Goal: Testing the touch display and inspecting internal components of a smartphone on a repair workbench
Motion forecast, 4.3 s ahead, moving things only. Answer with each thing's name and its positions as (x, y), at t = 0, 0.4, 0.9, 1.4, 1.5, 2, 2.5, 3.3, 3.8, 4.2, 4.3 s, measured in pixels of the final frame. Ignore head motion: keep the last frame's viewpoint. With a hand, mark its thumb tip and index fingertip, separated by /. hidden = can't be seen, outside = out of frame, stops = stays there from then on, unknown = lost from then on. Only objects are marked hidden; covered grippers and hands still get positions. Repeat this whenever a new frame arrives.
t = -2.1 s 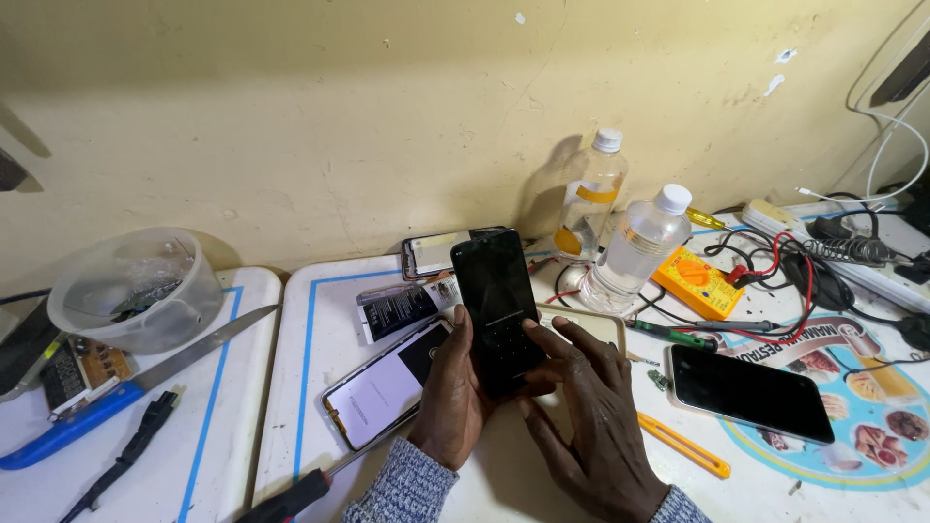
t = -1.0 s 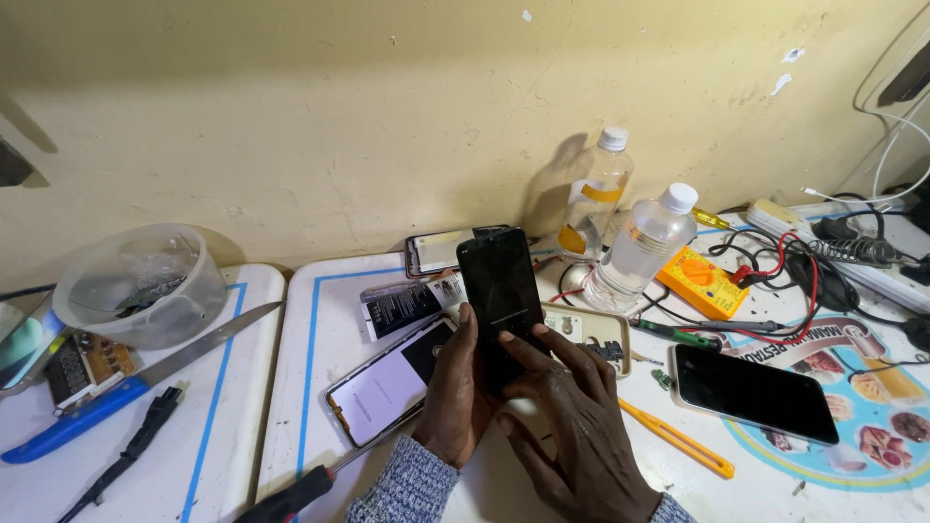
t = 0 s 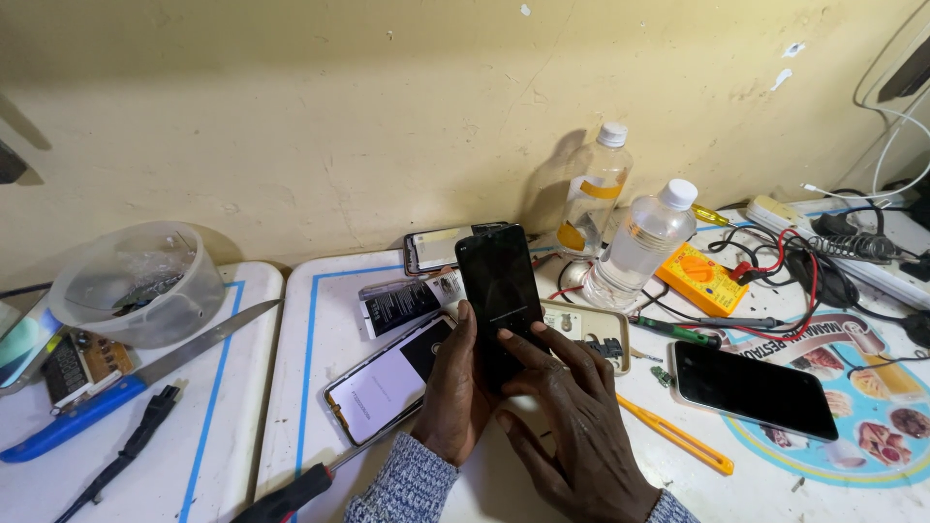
left hand: (462, 308)/(490, 290) (461, 305)/(513, 287) (461, 306)/(518, 291) (464, 300)/(514, 282) (467, 303)/(502, 280) (469, 305)/(515, 287) (469, 306)/(502, 284) (470, 304)/(513, 286) (471, 305)/(508, 282) (469, 302)/(520, 292) (469, 303)/(519, 292)
right hand: (506, 415)/(500, 395) (507, 412)/(503, 391) (528, 390)/(531, 349) (550, 367)/(549, 335) (549, 371)/(540, 334) (544, 363)/(532, 319) (545, 365)/(532, 319) (549, 369)/(533, 320) (553, 378)/(539, 360) stops

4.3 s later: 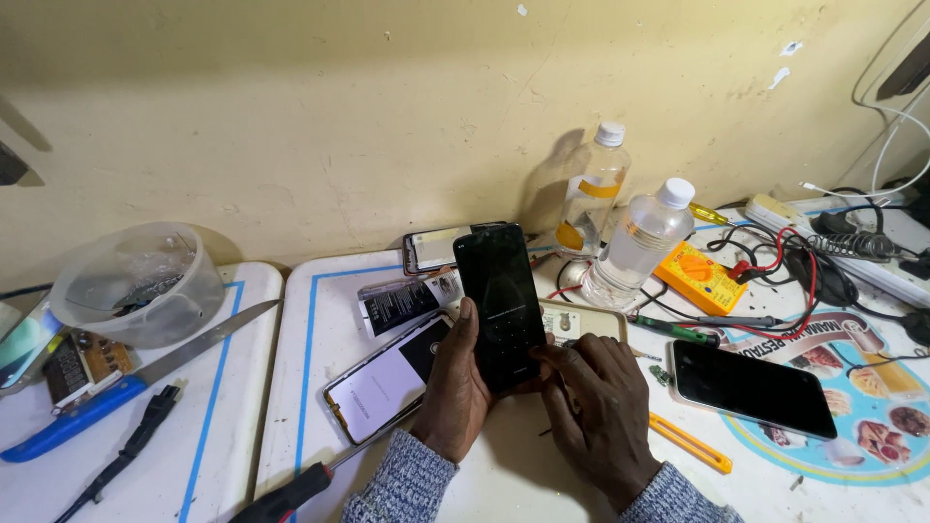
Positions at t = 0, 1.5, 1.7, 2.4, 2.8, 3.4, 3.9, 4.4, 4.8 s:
left hand: (466, 302)/(517, 292) (476, 303)/(500, 284) (474, 313)/(482, 293) (464, 299)/(511, 288) (458, 300)/(494, 276) (455, 299)/(519, 296) (458, 301)/(520, 299) (461, 300)/(515, 283) (462, 302)/(522, 290)
right hand: (549, 375)/(534, 356) (546, 403)/(523, 384) (537, 408)/(519, 391) (540, 397)/(523, 380) (549, 350)/(531, 318) (546, 385)/(515, 355) (490, 429)/(487, 362) (585, 349)/(610, 290) (578, 354)/(595, 300)

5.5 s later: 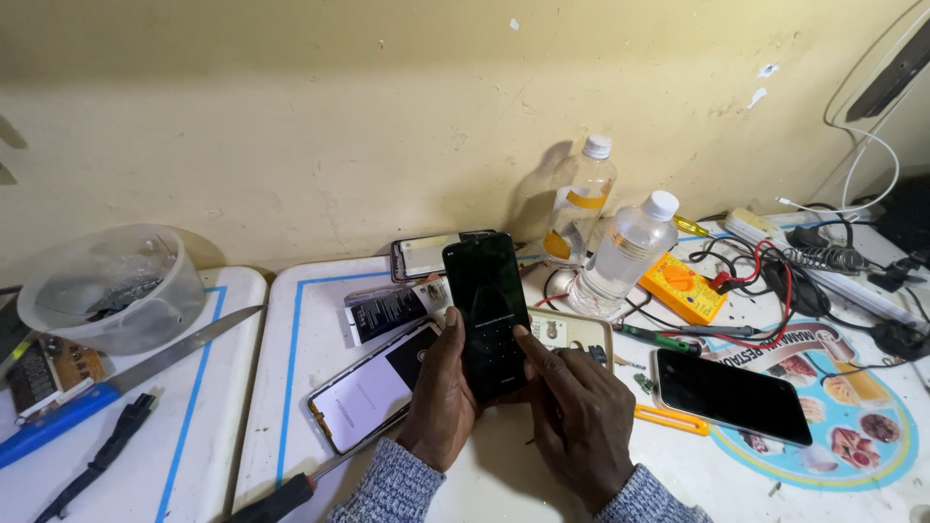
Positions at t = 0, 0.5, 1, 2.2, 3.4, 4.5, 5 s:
left hand: (451, 312)/(499, 294) (454, 315)/(470, 297) (455, 316)/(471, 300) (451, 316)/(465, 302) (451, 319)/(460, 307) (447, 315)/(453, 301) (446, 313)/(461, 297)
right hand: (534, 370)/(522, 326) (514, 385)/(514, 326) (512, 388)/(516, 327) (478, 409)/(475, 340) (483, 407)/(481, 337) (500, 401)/(494, 354) (500, 407)/(490, 357)

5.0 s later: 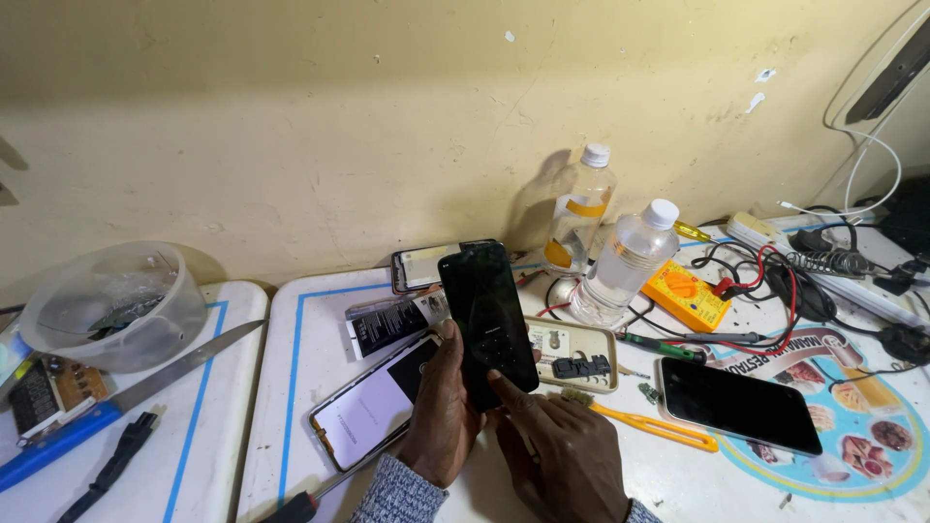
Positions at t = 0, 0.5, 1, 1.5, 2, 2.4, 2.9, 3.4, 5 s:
left hand: (445, 328)/(461, 310) (448, 324)/(499, 306) (448, 324)/(491, 303) (449, 329)/(475, 312) (452, 325)/(502, 307) (448, 325)/(510, 318) stops
right hand: (501, 421)/(491, 370) (516, 389)/(516, 338) (528, 398)/(514, 364) (511, 392)/(504, 338) (536, 392)/(539, 386) (629, 347)/(599, 318) (629, 344)/(589, 323) (617, 351)/(581, 326) (581, 361)/(567, 334)

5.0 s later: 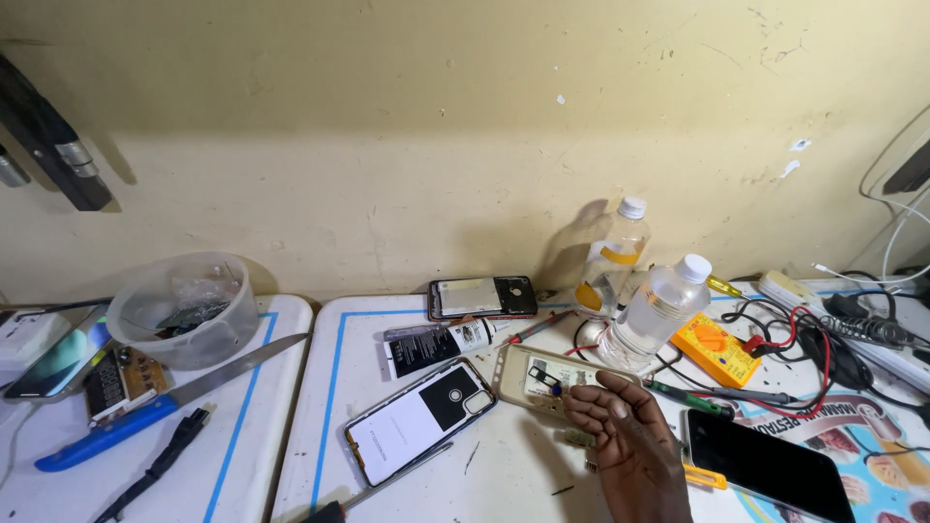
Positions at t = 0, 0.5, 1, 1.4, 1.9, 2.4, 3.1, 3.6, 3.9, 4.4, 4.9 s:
orange toothbrush: (700, 475) (700, 475) (700, 475) (700, 475) (700, 475) (700, 475) (700, 475) (704, 439) (729, 433) (719, 441) (731, 433)
small circuit board: hidden hidden hidden hidden (590, 375) (587, 427) (595, 428) (601, 429) (609, 413) (611, 401) (613, 411)
black plastic phone component: (618, 408) (618, 408) (618, 408) (634, 412) (636, 389) stops
right hand: (616, 405)/(602, 377) (612, 407)/(604, 374) (671, 405)/(664, 395) (656, 433)/(651, 423) (645, 446)/(639, 440) (609, 472)/(604, 465) (660, 436)/(654, 433) (649, 467)/(659, 468) (664, 454)/(679, 457) (684, 435)/(697, 436) (566, 505)/(562, 482)

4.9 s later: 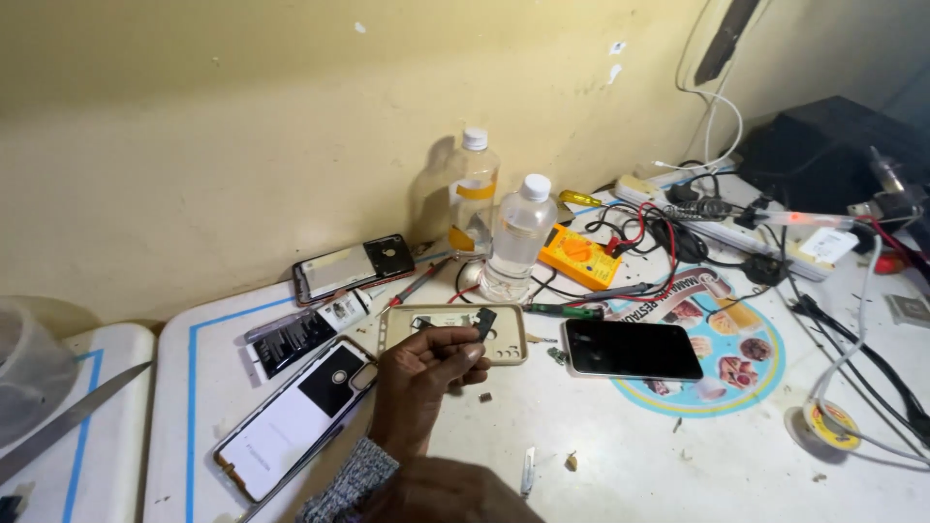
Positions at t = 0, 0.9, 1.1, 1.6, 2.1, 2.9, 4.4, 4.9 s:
orange toothbrush: (530, 336) (545, 326) (545, 325) (543, 329) (517, 337) stops
small circuit board: (484, 343) (511, 354) (512, 353) (508, 350) (478, 346) (457, 325) hidden hidden
left hand: (480, 352)/(479, 334) (505, 369)/(492, 330) (510, 369)/(494, 330) (505, 359)/(491, 330) (483, 347)/(467, 323) (453, 337)/(449, 327) unknown
right hand: (470, 440)/(463, 421) (518, 343)/(521, 353) (519, 344)/(523, 350) (518, 346)/(519, 351) (538, 333)/(532, 365) (530, 334)/(523, 340) (503, 370)/(492, 343) (481, 390)/(472, 362)

